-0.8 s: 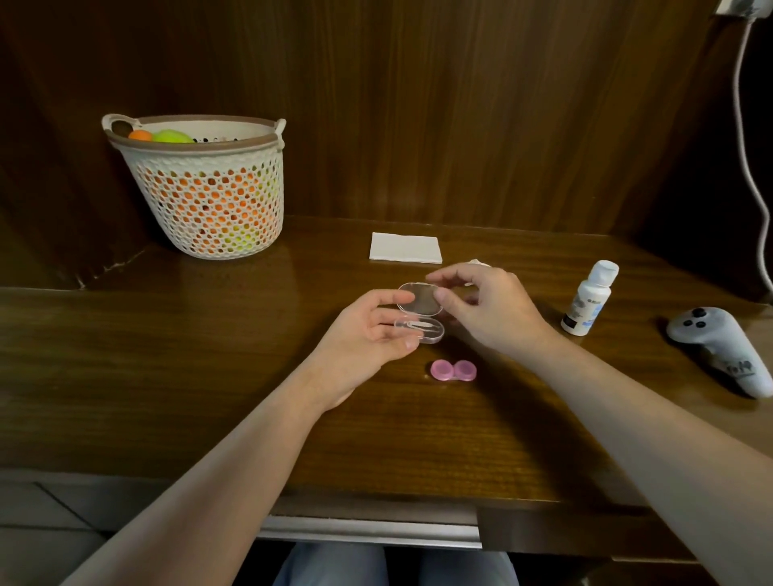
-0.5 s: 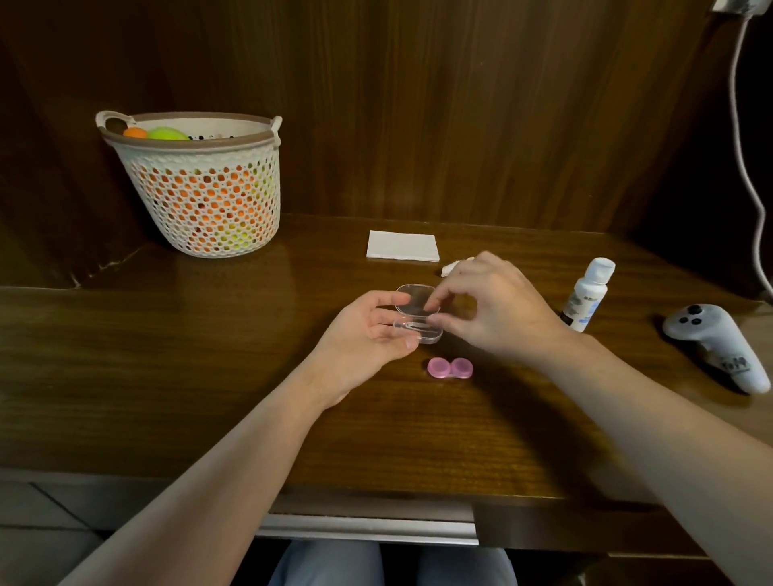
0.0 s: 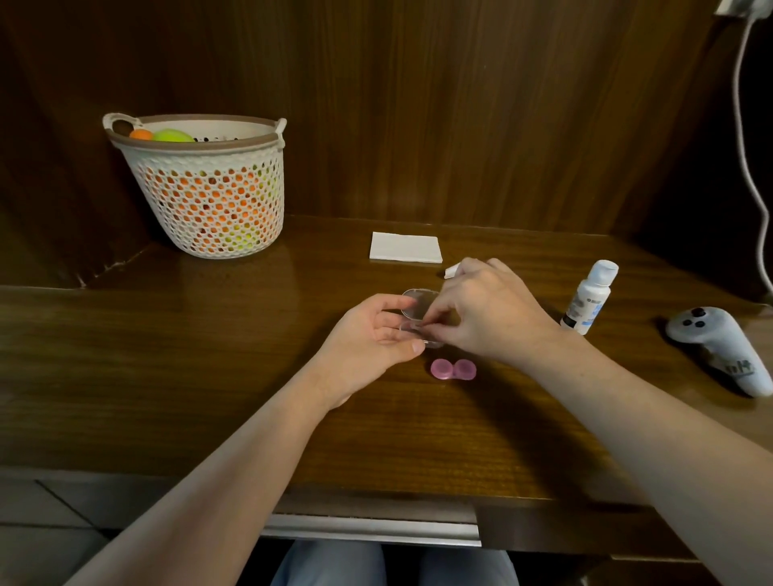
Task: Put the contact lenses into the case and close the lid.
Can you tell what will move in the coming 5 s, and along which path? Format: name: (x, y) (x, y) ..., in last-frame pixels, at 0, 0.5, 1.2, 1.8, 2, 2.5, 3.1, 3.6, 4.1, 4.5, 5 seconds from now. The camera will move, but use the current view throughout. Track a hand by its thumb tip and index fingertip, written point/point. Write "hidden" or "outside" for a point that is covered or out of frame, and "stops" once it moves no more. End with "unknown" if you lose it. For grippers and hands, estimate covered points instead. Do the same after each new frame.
pink double contact lens holder: (453, 370) (453, 370) (453, 370) (450, 322) (425, 321) (412, 326) (420, 327) (424, 329) (423, 329) (422, 330) (414, 322)
left hand: (421, 349)/(414, 302) (423, 351)/(417, 305) (419, 346)/(412, 301) (419, 347)/(412, 300) (419, 345)/(411, 299) (416, 345)/(409, 299) (418, 342)/(410, 298) (421, 341)/(416, 294) (418, 332)/(422, 312) (416, 336)/(421, 313) (403, 325)/(404, 294)
right hand: (412, 324)/(415, 315) (414, 326)/(412, 318) (450, 342)/(452, 324) (456, 333)/(448, 317) (426, 325)/(421, 313) (414, 328)/(408, 317) (448, 296)/(444, 281) (449, 303)/(439, 293) (435, 330)/(433, 311) (430, 337)/(428, 315) (417, 332)/(420, 313)

